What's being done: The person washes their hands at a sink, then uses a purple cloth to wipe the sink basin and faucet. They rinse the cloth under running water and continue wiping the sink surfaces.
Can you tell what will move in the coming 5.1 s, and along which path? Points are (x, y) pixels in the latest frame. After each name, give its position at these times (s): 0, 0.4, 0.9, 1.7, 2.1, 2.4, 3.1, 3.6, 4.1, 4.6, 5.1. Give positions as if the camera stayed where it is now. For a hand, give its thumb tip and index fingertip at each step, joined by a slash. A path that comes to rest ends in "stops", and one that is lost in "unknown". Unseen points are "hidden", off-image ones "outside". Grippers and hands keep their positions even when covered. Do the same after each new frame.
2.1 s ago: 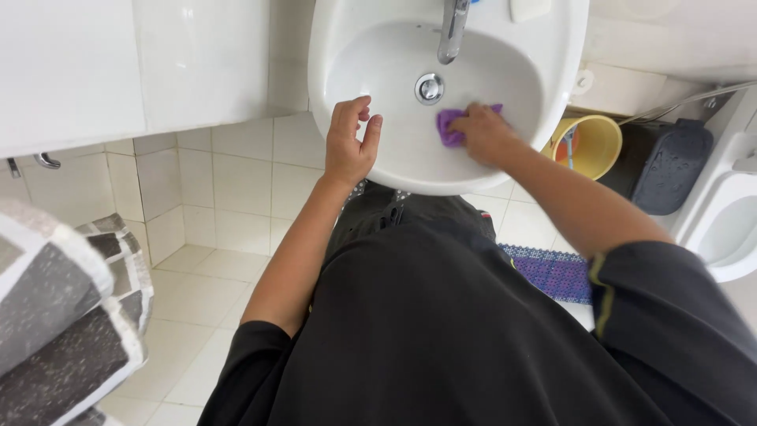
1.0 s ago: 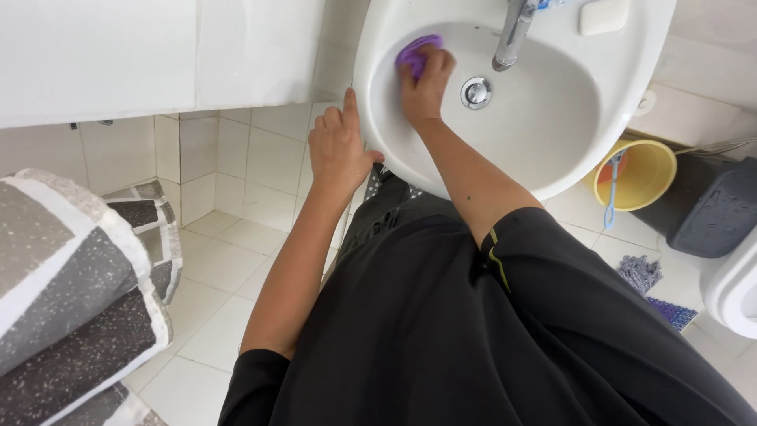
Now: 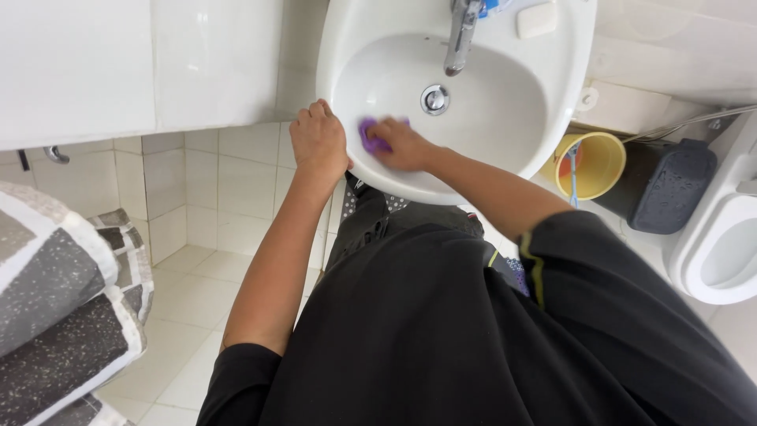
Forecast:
purple cloth: (376, 134) (405, 160) (344, 110) (366, 86) (526, 133) (428, 138) (389, 138) (389, 67) (515, 125) (409, 57) (425, 164)
left hand: (349, 165)/(316, 103) (345, 165)/(316, 117) (340, 156)/(317, 104) (350, 162)/(320, 97) (351, 163)/(319, 103) (349, 163)/(314, 107) (348, 164)/(313, 118) (339, 153)/(316, 102) (350, 165)/(318, 106) (344, 170)/(319, 134) (345, 167)/(322, 132)
right hand: (374, 153)/(371, 142) (396, 156)/(407, 153) (341, 93)/(351, 105) (339, 110)/(351, 73) (504, 171)/(506, 162) (416, 164)/(402, 139) (383, 170)/(367, 142) (387, 50)/(413, 50) (513, 164)/(518, 155) (440, 81)/(412, 71) (427, 177)/(431, 175)

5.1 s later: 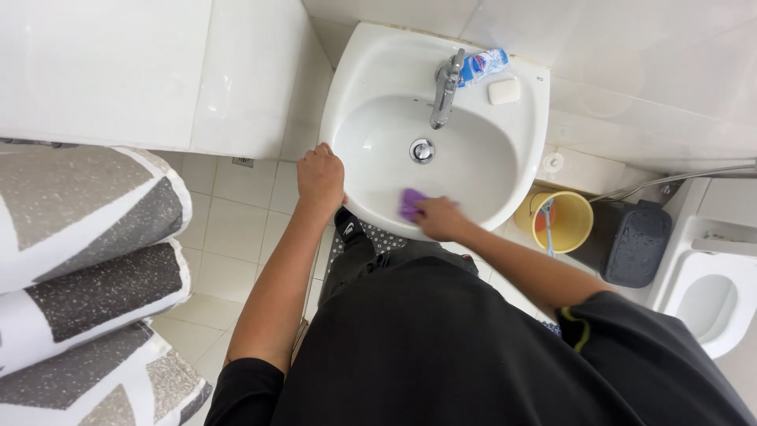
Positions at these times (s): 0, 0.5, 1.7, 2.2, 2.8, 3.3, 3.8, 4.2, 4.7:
purple cloth: (414, 205) (372, 112) (422, 191) (402, 192) (453, 143) (366, 160) (386, 185) (452, 137) (426, 160)
left hand: (341, 205)/(323, 173) (342, 197)/(324, 156) (343, 197)/(326, 159) (345, 199)/(327, 165) (351, 200)/(324, 146) (344, 196)/(331, 169) (346, 201)/(323, 151) (347, 199)/(330, 168) (344, 192)/(324, 145)
right hand: (416, 217)/(419, 215) (362, 123)/(370, 117) (413, 216)/(419, 209) (394, 212)/(379, 200) (441, 168)/(445, 139) (352, 180)/(357, 150) (384, 206)/(382, 193) (445, 159)/(436, 129) (427, 188)/(406, 186)

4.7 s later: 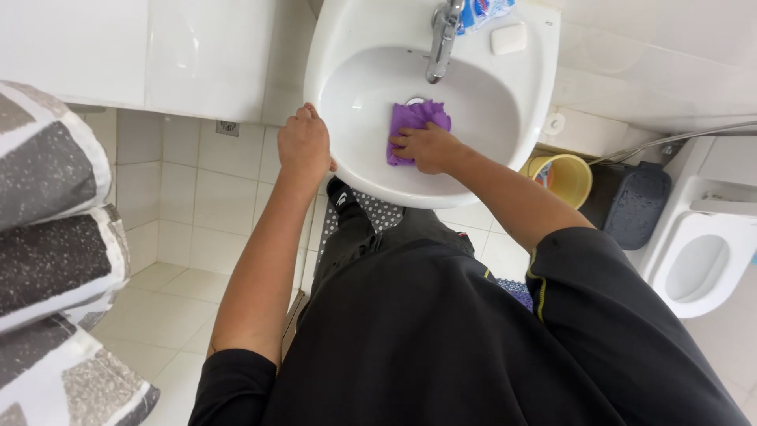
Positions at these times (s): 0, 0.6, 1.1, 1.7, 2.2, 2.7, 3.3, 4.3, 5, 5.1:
purple cloth: (416, 128) (355, 138) (405, 187) (453, 156) (349, 87) (430, 99) (453, 112) (384, 173) (343, 87) (340, 112)
right hand: (418, 158)/(395, 156) (338, 143)/(340, 123) (405, 201)/(395, 190) (432, 161)/(438, 154) (342, 83)/(349, 82) (431, 88)/(431, 84) (434, 127)/(430, 118) (383, 172)/(384, 170) (331, 91)/(356, 76) (326, 127)/(342, 97)

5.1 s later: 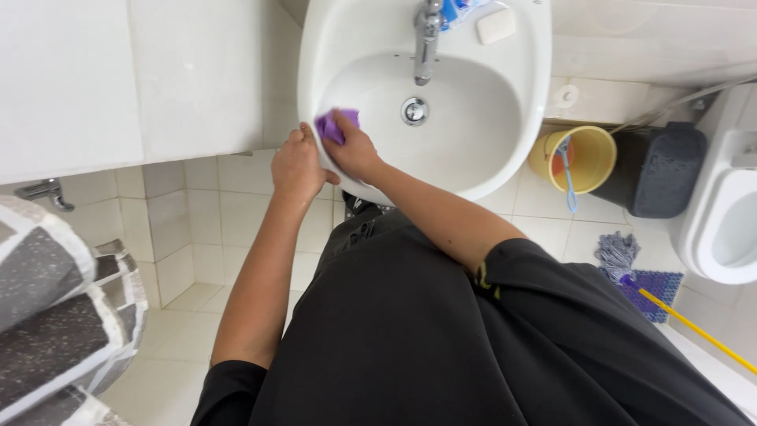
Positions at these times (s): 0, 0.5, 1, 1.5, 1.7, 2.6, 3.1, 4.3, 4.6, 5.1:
purple cloth: (337, 124) (511, 105) (392, 63) (484, 157) (391, 172) (393, 173) (383, 91) (405, 91) (454, 110) (417, 115)
left hand: (340, 187)/(301, 125) (342, 186)/(301, 124) (340, 185)/(302, 124) (332, 172)/(304, 120) (345, 182)/(308, 127) (347, 180)/(307, 117) (328, 159)/(300, 123) (340, 177)/(307, 127) (341, 179)/(311, 132) (341, 176)/(321, 144)
right hand: (325, 140)/(337, 108) (491, 151)/(486, 131) (414, 99)/(392, 84) (500, 171)/(483, 179) (403, 187)/(385, 172) (373, 168)/(380, 161) (375, 103)/(365, 99) (410, 114)/(409, 117) (450, 117)/(450, 114) (405, 133)/(412, 111)

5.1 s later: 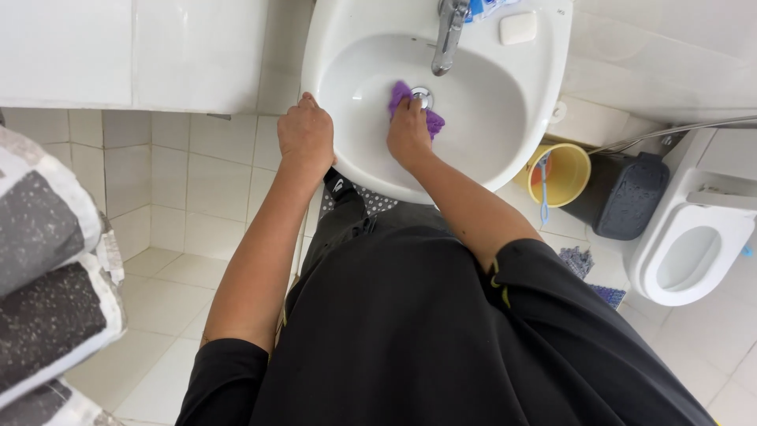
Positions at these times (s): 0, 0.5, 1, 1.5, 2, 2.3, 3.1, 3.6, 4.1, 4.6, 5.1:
purple cloth: (412, 109) (407, 103) (467, 105) (408, 85) (455, 176) (357, 143) (362, 37) outside (384, 8) (386, 27) (342, 62)
left hand: (326, 160)/(310, 123) (329, 157)/(307, 111) (332, 163)/(305, 106) (316, 136)/(304, 112) (326, 149)/(305, 97) (345, 171)/(307, 103) (340, 172)/(306, 121) (343, 173)/(303, 114) (331, 174)/(294, 110) stops
right hand: (397, 126)/(408, 104) (393, 104)/(411, 93) (456, 133)/(460, 100) (404, 125)/(402, 125) (457, 180)/(450, 170) (354, 157)/(355, 140) (327, 51)/(335, 15) (351, 4)/outside (345, 9)/outside (344, 44)/(347, 3) (323, 93)/(316, 54)

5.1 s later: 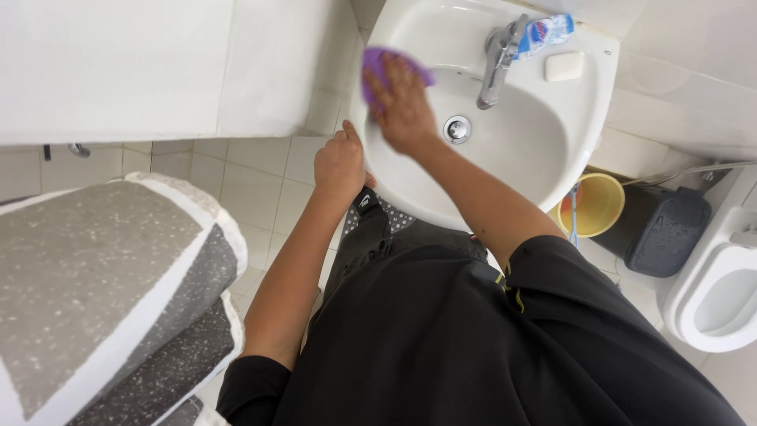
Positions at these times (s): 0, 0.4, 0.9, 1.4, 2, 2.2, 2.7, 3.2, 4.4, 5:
purple cloth: (392, 77) (369, 107) (539, 180) (494, 198) (603, 110) (598, 103) (580, 156) (545, 195) (591, 115) (426, 158)
left hand: (373, 186)/(343, 121) (369, 171)/(348, 128) (439, 179)/(437, 147) (437, 174)/(433, 149) (441, 176)/(435, 149) (440, 177)/(434, 151) (437, 176)/(431, 149) (442, 172)/(436, 149) (434, 168)/(428, 149) (430, 165)/(425, 147)
right hand: (371, 106)/(367, 68) (356, 135)/(350, 104) (498, 204)/(492, 195) (461, 215)/(449, 201) (569, 139)/(579, 104) (571, 127)/(571, 99) (554, 180)/(547, 157) (503, 209)/(504, 201) (582, 134)/(607, 106) (386, 175)/(380, 159)

